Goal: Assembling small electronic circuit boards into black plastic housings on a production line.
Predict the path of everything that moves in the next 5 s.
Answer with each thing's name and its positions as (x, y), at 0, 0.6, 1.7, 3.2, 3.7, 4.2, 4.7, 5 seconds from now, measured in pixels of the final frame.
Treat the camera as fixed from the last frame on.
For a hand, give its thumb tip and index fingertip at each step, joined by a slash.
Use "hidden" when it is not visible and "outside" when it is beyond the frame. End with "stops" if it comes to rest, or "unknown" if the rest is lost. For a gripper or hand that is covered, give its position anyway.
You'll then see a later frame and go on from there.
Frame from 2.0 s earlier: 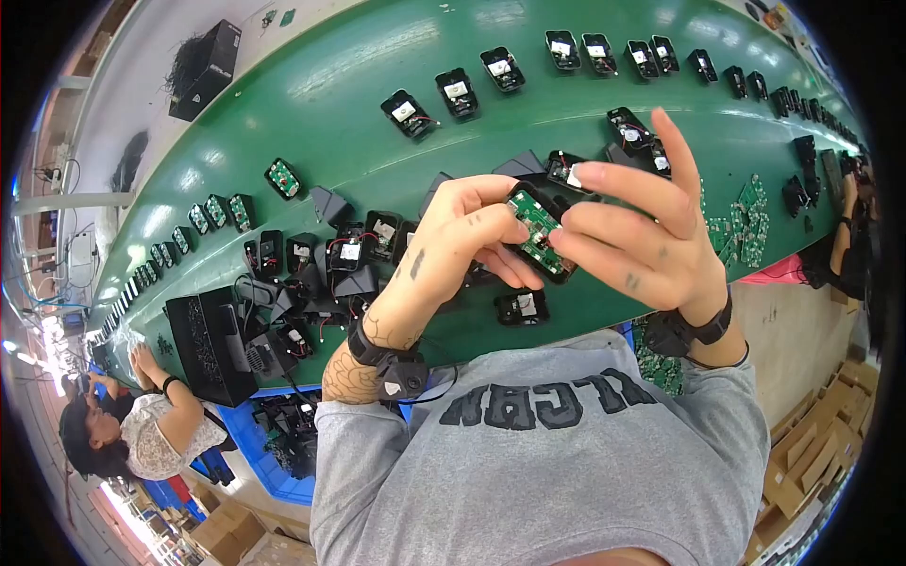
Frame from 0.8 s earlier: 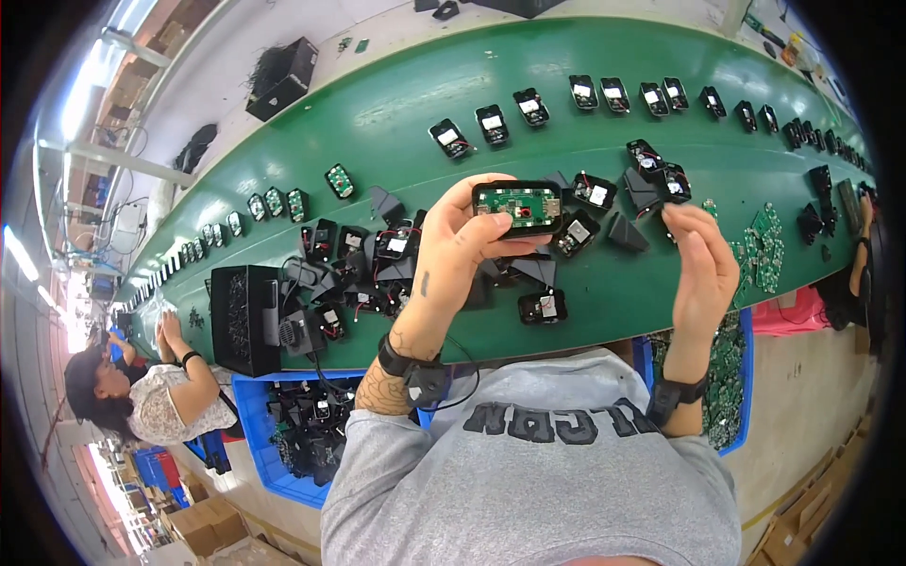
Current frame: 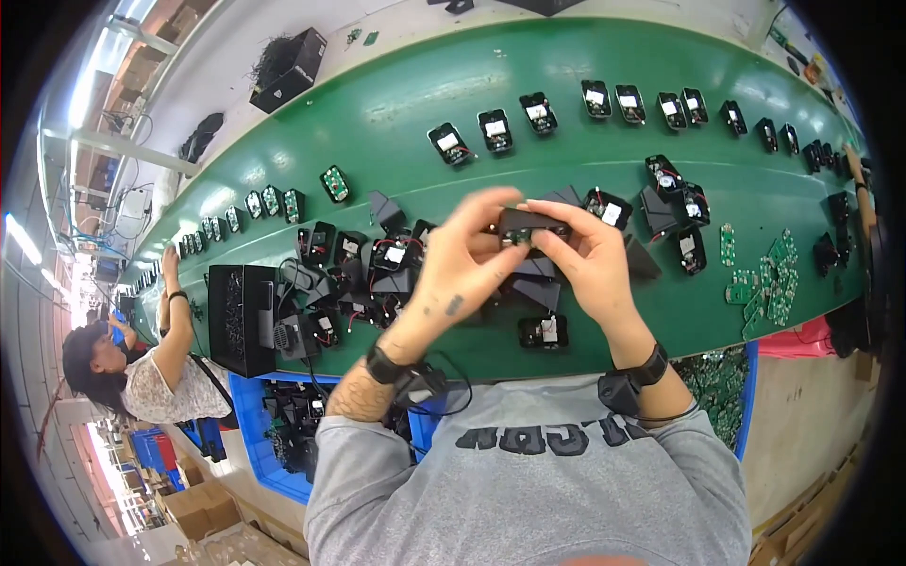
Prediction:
black housing with green circuit board: (532, 226) hidden (377, 170) stops
black plastic housing: (450, 144) (443, 147) (543, 255) (553, 266) (567, 266) (573, 274) (580, 279) (584, 283)
green circuit board: (728, 243) (728, 243) hidden (680, 301) (635, 302) (618, 305) (604, 293) (599, 289)
left hand: (522, 249)/(514, 197) (439, 142)/(415, 143) (545, 269)/(523, 207) (547, 265)/(556, 221) (557, 284)/(568, 218) (561, 285)/(575, 224) (566, 292)/(581, 233) (569, 301)/(588, 234)
right hand: (539, 239)/(530, 204) (754, 254)/(757, 253) (583, 283)/(584, 284) (694, 311)/(696, 294) (634, 300)/(627, 252) (629, 280)/(622, 250) (613, 274)/(608, 250) (610, 273)/(606, 248)

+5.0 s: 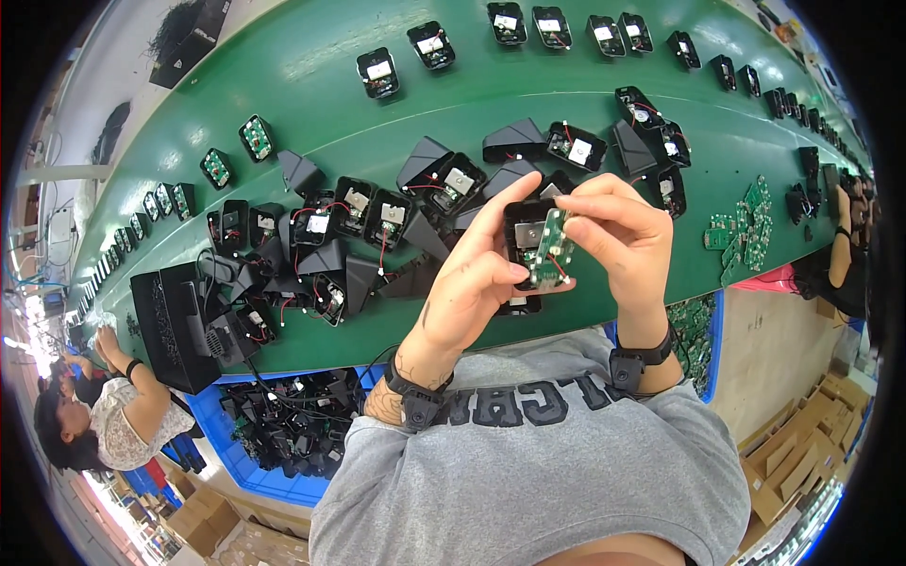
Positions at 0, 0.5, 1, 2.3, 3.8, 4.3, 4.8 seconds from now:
black plastic housing: (532, 243) (536, 244) (536, 220) (587, 203) (563, 213) (547, 205) (542, 206)
green circuit board: (551, 249) (543, 245) (538, 223) (589, 206) (563, 213) (554, 211) (555, 212)
left hand: (515, 273)/(532, 179) (541, 290)/(535, 173) (545, 262)/(522, 157) (575, 237)/(559, 150) (532, 222)/(541, 180) (544, 234)/(526, 169) (539, 237)/(527, 170)
right hand: (566, 230)/(560, 200) (554, 228)/(551, 200) (539, 247)/(533, 180) (581, 216)/(569, 159) (592, 208)/(577, 210) (575, 230)/(583, 229) (579, 230)/(577, 222)

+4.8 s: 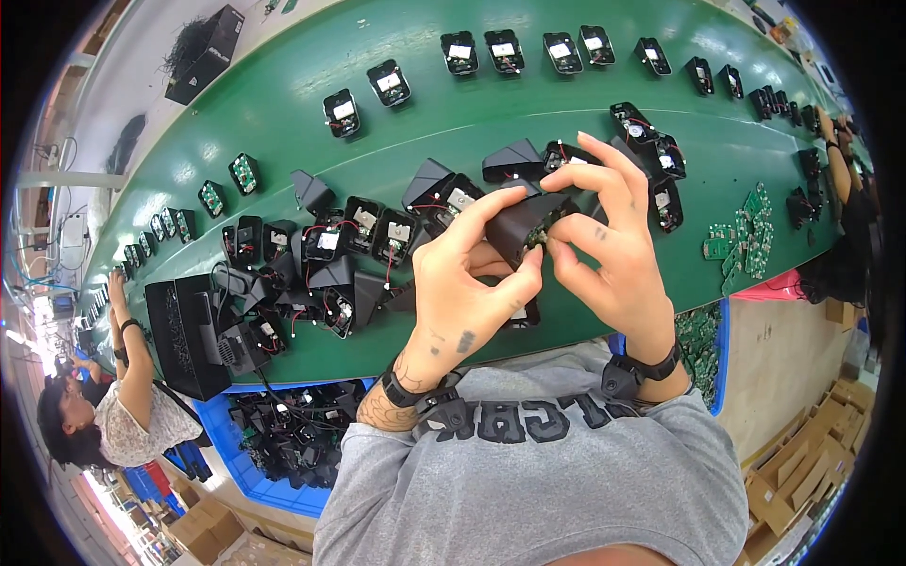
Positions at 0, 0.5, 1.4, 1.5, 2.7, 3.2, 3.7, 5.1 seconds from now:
black plastic housing: (529, 226) (542, 216) (519, 208) (512, 207) hidden hidden (275, 153) (275, 153)
black plastic housing: (341, 113) (341, 113) (341, 113) (341, 113) (323, 124) (326, 141) (482, 259) (511, 267)
green circuit board: (542, 232) (542, 216) (531, 211) (525, 212) hidden hidden (275, 153) (275, 153)
green circuit board: hidden hidden hidden hidden (707, 234) (708, 211) (565, 249) (525, 264)
left hand: (531, 256)/(518, 191) (524, 220)/(528, 202) (523, 238)/(508, 182) (521, 238)/(507, 180) (302, 118)/(295, 121) (322, 132)/(314, 116) (473, 257)/(482, 209) (550, 299)/(511, 210)
right hand: (570, 249)/(568, 240) (586, 218)/(582, 202) (545, 221)/(547, 210) (543, 220)/(545, 209) (707, 251)/(717, 240) (718, 223)/(721, 202) (585, 223)/(562, 203) (538, 240)/(530, 226)

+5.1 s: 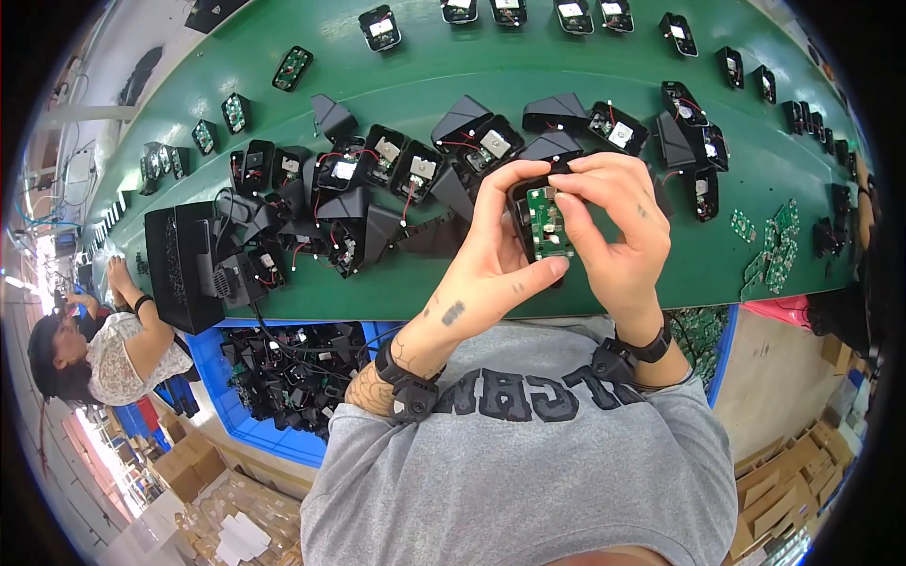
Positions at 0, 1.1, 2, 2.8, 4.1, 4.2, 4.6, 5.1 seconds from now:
black plastic housing: (535, 221) (550, 226) (543, 209) (554, 209) (558, 195) (557, 196) (558, 205) (556, 207)
green circuit board: (548, 222) (553, 223) (545, 206) (552, 207) (558, 205) (557, 206) (566, 218) (551, 198)
left hand: (569, 265)/(541, 162) (565, 260)/(539, 151) (546, 240)/(533, 167) (547, 229)/(556, 180) (547, 227)/(545, 174) (546, 226)/(544, 173) (557, 236)/(552, 179) (559, 239)/(550, 184)
right hand: (566, 199)/(560, 181) (545, 224)/(535, 174) (547, 216)/(544, 166) (581, 209)/(561, 194) (581, 233)/(587, 229) (581, 233)/(586, 227) (585, 236)/(599, 235) (582, 232)/(584, 224)

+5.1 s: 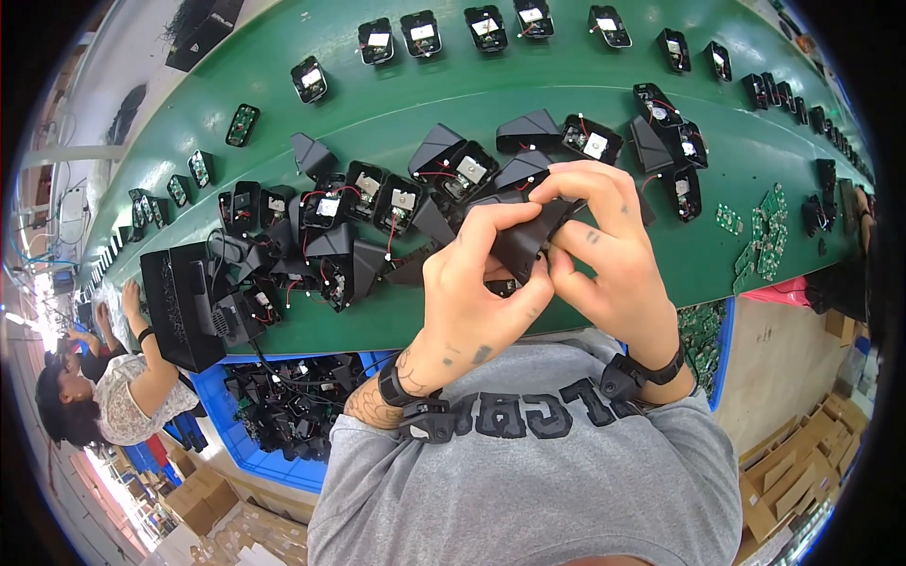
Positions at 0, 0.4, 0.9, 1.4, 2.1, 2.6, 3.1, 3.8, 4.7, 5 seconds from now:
black plastic housing: (534, 235) (503, 208) (524, 256) (527, 227) (496, 157) (253, 123) (254, 121) (261, 115) stops
black plastic housing: (309, 79) (309, 79) (309, 79) (309, 79) (309, 79) (309, 79) (268, 76) (486, 216) (528, 222) (533, 219)
green circuit board: (528, 225) (517, 211) (522, 255) (539, 228) (513, 159) (253, 123) (253, 121) stops
green circuit board: (729, 218) (729, 218) (729, 218) (729, 218) (729, 218) (729, 218) (735, 234) (626, 213) (567, 248) (570, 243)
left hand: (542, 261)/(528, 208) (515, 235)/(506, 187) (508, 235)/(532, 237) (528, 242)/(529, 201) (482, 168)/(467, 122) (234, 122)/(247, 98) (310, 81)/(301, 63) (501, 212)/(492, 157) (522, 231)/(513, 150) (534, 249)/(517, 153)
right hand: (565, 252)/(566, 244) (574, 226)/(572, 190) (574, 273)/(549, 255) (571, 246)/(574, 243) (544, 239)/(521, 188) (742, 236)/(750, 221) (737, 221)/(740, 203) (642, 186)/(625, 161) (588, 217)/(584, 191) (587, 214)/(580, 190)

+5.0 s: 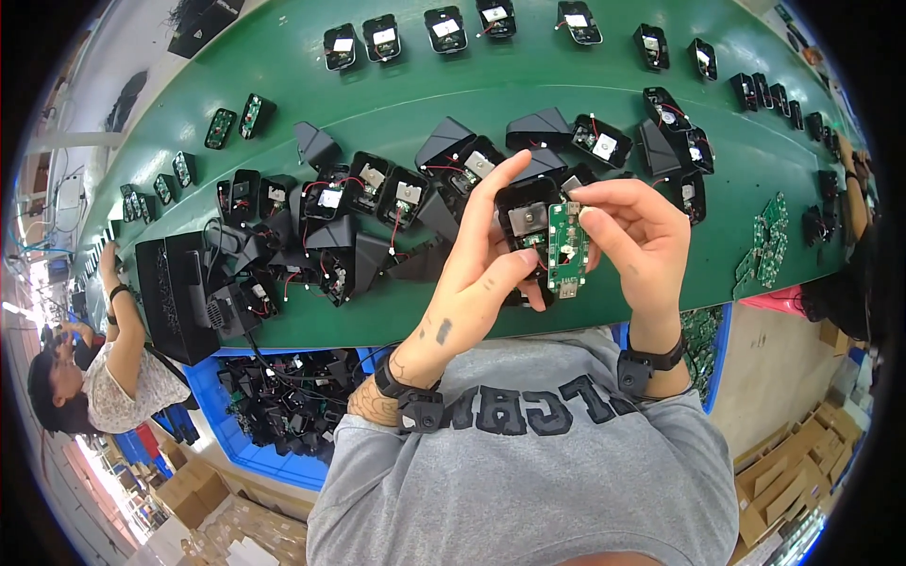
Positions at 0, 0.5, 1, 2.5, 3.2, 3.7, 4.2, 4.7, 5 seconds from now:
black plastic housing: (528, 222) (534, 220) (541, 233) (556, 224) (532, 215) (543, 221) (550, 220) (564, 224) (573, 214)
green circuit board: (566, 249) (572, 244) (575, 234) (613, 236) (638, 197) (588, 223) (570, 230) (573, 227) (574, 214)
left hand: (529, 255)/(513, 156) (552, 250)/(522, 154) (549, 256)/(545, 167) (549, 283)/(530, 155) (534, 212)/(533, 153) (545, 223)/(547, 156) (545, 209)/(554, 156) (579, 263)/(555, 152) (583, 250)/(565, 153)
right hand: (584, 219)/(577, 195) (603, 208)/(604, 186) (598, 209)/(598, 186) (619, 191)/(609, 179) (651, 165)/(644, 151) (604, 189)/(604, 177) (585, 210)/(596, 192) (587, 207)/(599, 188) (574, 214)/(580, 158)

